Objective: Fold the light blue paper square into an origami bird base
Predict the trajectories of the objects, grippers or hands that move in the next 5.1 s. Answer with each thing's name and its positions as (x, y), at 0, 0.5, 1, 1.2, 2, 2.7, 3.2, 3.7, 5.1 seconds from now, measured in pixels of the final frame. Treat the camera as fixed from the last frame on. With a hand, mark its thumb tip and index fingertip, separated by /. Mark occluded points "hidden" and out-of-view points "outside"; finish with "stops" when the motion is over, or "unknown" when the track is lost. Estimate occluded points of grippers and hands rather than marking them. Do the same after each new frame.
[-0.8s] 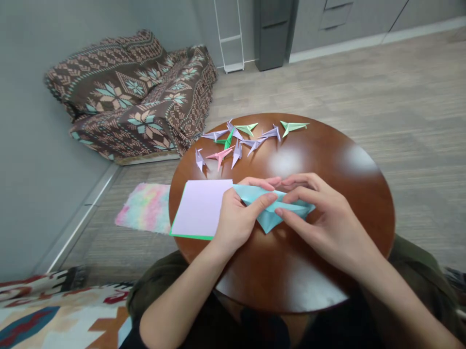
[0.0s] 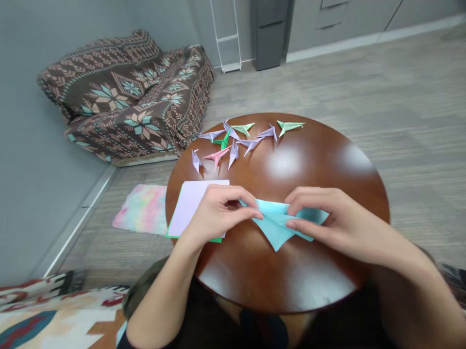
light blue origami paper: (281, 219) (294, 227) (285, 217) (284, 216) (293, 213) (276, 256) (294, 257) (297, 253) (298, 213)
left hand: (271, 215)/(259, 216) (270, 216)/(254, 216) (280, 211)/(270, 202) (278, 209)/(266, 203) (248, 179)/(255, 179) (291, 204)/(300, 222) (299, 222)/(299, 223) (304, 226)/(290, 225) (267, 195)/(251, 191)
right hand: (285, 224)/(291, 230) (290, 224)/(294, 234) (288, 215)/(289, 225) (288, 210)/(291, 218) (298, 198)/(301, 206) (277, 204)/(282, 207) (281, 196)/(283, 205) (281, 197)/(286, 209) (304, 205)/(313, 217)

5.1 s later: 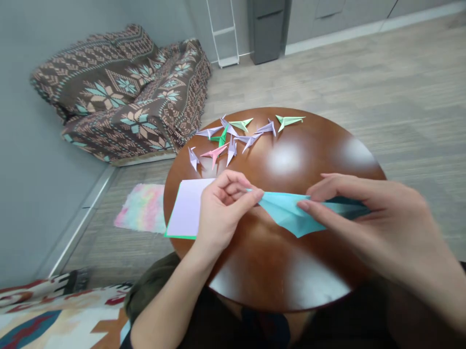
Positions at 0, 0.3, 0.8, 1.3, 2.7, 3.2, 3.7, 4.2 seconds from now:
light blue origami paper: (299, 211) (290, 211) (293, 210) (293, 210) (294, 217) stops
left hand: (265, 193)/(250, 189) (283, 205)/(273, 200) (262, 186)/(261, 192) (282, 211)/(277, 200) (275, 202)/(274, 209) (278, 202)/(273, 211) (275, 199)/(269, 210) (257, 183)/(258, 187)
right hand: (304, 203)/(314, 215) (296, 203)/(308, 219) (304, 202)/(315, 218) (301, 203)/(311, 217) (298, 206)/(300, 222) (292, 209)/(295, 222) (291, 212)/(292, 227) (290, 208)/(294, 224)

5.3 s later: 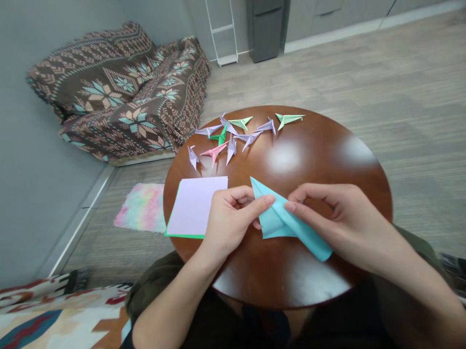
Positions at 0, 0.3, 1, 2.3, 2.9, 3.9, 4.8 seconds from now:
light blue origami paper: (288, 219) (289, 220) (285, 223) (285, 219) (285, 220) (279, 225) (284, 238)
left hand: (278, 197)/(271, 210) (285, 211)/(280, 215) (263, 189)/(261, 197) (285, 211)/(281, 207) (284, 211)/(282, 208) (286, 225)/(280, 219) (265, 191)/(264, 199)
right hand: (285, 205)/(288, 222) (283, 206)/(285, 222) (282, 210)/(285, 228) (289, 207)/(289, 220) (287, 206)/(289, 218) (285, 220)/(292, 229) (284, 227)/(294, 241)

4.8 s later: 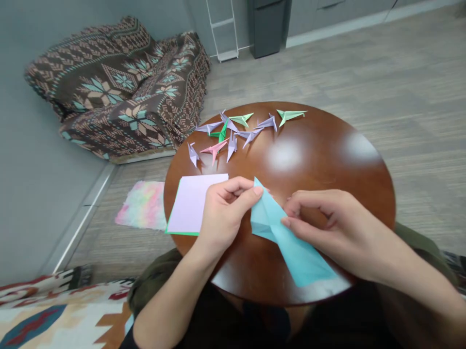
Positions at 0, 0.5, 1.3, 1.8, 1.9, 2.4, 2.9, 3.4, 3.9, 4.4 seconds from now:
light blue origami paper: (285, 236) (287, 230) (294, 248) (295, 261) (295, 262) (294, 264) (293, 247) (289, 237) (290, 226) (264, 214)
left hand: (266, 188)/(265, 197) (287, 218)/(276, 217) (284, 236)/(277, 234) (266, 227)/(261, 224) (262, 221)/(258, 220) (248, 207)/(246, 208) (270, 222)/(269, 218) (284, 231)/(276, 224) (237, 173)/(233, 190) (287, 197)/(273, 195)
right hand: (285, 225)/(295, 239) (283, 220)/(293, 231) (283, 237)/(297, 244) (286, 246)/(297, 256) (286, 247)/(295, 256) (287, 251)/(296, 260) (284, 237)/(302, 244) (280, 227)/(291, 234) (282, 212)/(295, 223) (272, 210)/(276, 210)

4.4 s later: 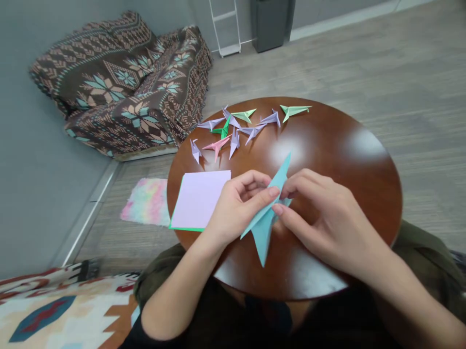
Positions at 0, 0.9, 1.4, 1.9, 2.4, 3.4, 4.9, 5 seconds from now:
light blue origami paper: (267, 210) (272, 203) (264, 254) (263, 257) (267, 230) (272, 242) (266, 177) (262, 182)
left hand: (291, 193)/(276, 191) (281, 186)/(281, 195) (295, 245)/(288, 239) (292, 251)/(295, 198) (288, 219)/(277, 201) (286, 228)/(279, 223) (269, 206)/(257, 153) (268, 200)/(264, 176)
right hand: (275, 206)/(279, 207) (272, 197)/(285, 207) (291, 227)/(289, 233) (296, 222)/(293, 216) (310, 202)/(310, 211) (295, 232)/(284, 233) (298, 180)/(298, 172) (296, 183)/(295, 177)

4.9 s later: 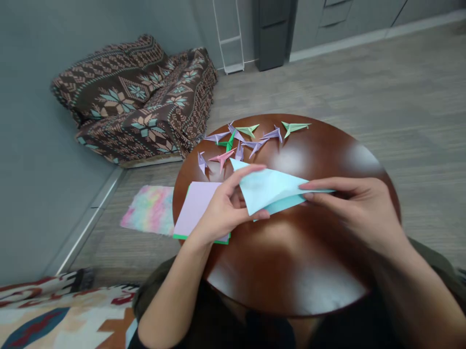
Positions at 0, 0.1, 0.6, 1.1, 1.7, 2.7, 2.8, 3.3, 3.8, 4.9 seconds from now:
light blue origami paper: (271, 190) (267, 195) (261, 193) (257, 196) (258, 210) (260, 218) (264, 216) (269, 226) (270, 229) (269, 223)
left hand: (274, 219)/(263, 168) (273, 213)/(269, 189) (263, 192)/(256, 198) (253, 183)/(236, 207) (282, 213)/(272, 175) (260, 214)/(261, 214) (263, 213)/(264, 215) (274, 219)/(276, 221) (273, 218)/(276, 222) (269, 215)/(272, 217)
right hand: (301, 194)/(301, 187) (299, 197)/(298, 191) (293, 199)/(292, 196) (287, 202)/(302, 206) (295, 211)/(305, 208) (296, 207)/(309, 208) (302, 199)/(310, 193) (282, 222)/(292, 220) (283, 222)/(295, 221) (288, 212)/(294, 211)

